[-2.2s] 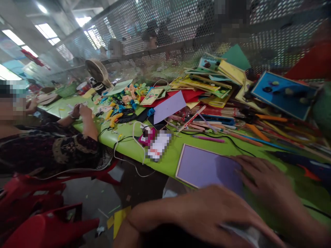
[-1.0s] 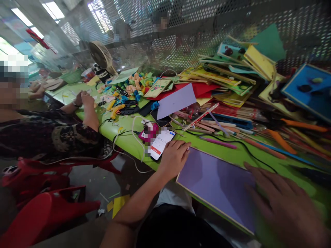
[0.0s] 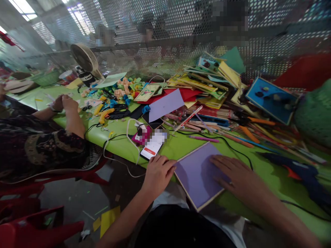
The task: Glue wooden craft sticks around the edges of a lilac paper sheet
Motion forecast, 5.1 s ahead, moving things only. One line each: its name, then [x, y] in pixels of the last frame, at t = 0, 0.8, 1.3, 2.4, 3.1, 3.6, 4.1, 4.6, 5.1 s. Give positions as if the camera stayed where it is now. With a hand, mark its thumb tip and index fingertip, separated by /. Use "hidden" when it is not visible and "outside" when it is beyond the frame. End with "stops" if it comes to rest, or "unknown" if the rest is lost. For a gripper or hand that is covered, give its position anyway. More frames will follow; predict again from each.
lilac paper sheet edged with wooden sticks: [202, 174] [207, 174] stops
thin wooden stick: hidden hidden hidden [203, 106] [218, 133] [220, 139] [218, 118] [217, 107] [224, 135]
thin wooden stick: hidden hidden hidden [210, 104] [224, 130] [226, 137] [221, 118] [219, 107] [206, 114]
red and clear chopstick wrapper: [189, 118] [189, 118] [189, 118] [203, 110] [208, 141] [193, 158] hidden hidden hidden
left hand: [173, 166]/[176, 163] [187, 165]/[190, 154] [191, 163]/[194, 153] [188, 147]/[184, 129] [200, 150]/[204, 159] [179, 166]/[180, 178] [138, 198]/[143, 179] [172, 187]/[178, 177] [194, 142]/[195, 138]
right hand: [214, 176]/[208, 161] [203, 155]/[195, 145] [212, 146]/[211, 138] [198, 111]/[197, 109] [203, 139]/[199, 143] [240, 120]/[233, 127] unknown

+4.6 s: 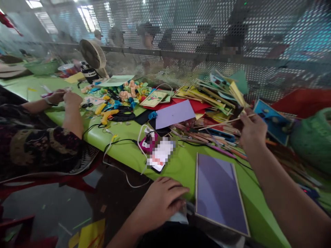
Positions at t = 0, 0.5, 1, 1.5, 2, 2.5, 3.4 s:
lilac paper sheet edged with wooden sticks: [219, 191] [219, 191] [219, 191] [222, 190] [206, 180] [195, 170] [195, 169]
thin wooden stick: [228, 122] [240, 152] [233, 155] [239, 158] [237, 154] [230, 161] [231, 161]
thin wooden stick: [227, 122] [214, 127] stops
left hand: [185, 203]/[191, 192] [209, 155]/[207, 150] [207, 143]/[204, 151] [224, 169]/[223, 157] [243, 225]/[239, 209] [218, 194]/[215, 185] [218, 184]/[218, 180]
right hand: [238, 112]/[242, 111] [261, 148]/[262, 150] [245, 163]/[244, 161] [259, 158]/[258, 158] [254, 160]/[252, 161] [241, 165]/[239, 167] [235, 174]/[230, 175]

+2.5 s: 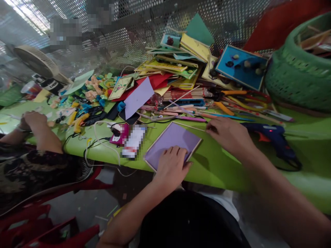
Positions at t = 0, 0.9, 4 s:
thin wooden stick: [197, 128] [195, 128] [203, 131]
left hand: [188, 162]/[186, 155] [189, 153]/[188, 150] [198, 148]/[195, 148]
right hand: [208, 129]/[208, 131] [204, 139]/[200, 141] [221, 141]/[220, 134]

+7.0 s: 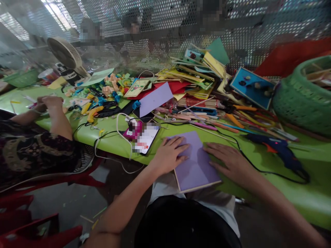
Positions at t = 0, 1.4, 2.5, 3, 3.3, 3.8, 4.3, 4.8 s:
left hand: [187, 155]/[189, 145] [213, 175]/[206, 156] [212, 174]/[206, 157] [212, 174]/[206, 157] [211, 173]/[206, 156] [212, 173]/[207, 157] [212, 172]/[207, 157] [214, 168]/[206, 155]
right hand: [210, 160]/[202, 149] [200, 136]/[200, 140] stops

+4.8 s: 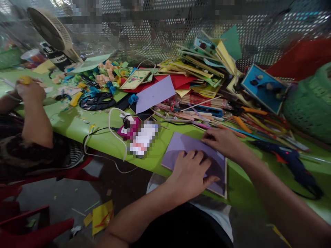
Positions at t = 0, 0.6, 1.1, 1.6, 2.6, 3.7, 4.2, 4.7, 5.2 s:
left hand: [218, 178]/[209, 162] [218, 174]/[209, 156] [217, 173]/[209, 156] [216, 173]/[210, 156] [214, 171]/[209, 157] [215, 172]/[210, 157] [215, 172]/[209, 157] [212, 169]/[208, 158] [208, 146]/[209, 146]
right hand: [203, 139]/[204, 142] [204, 138]/[204, 142] [205, 137]/[204, 141] [204, 137]/[204, 141] [205, 140]/[204, 141] [206, 138]/[203, 140] [204, 140]/[203, 144] [215, 134]/[216, 134] [254, 194]/[241, 180]

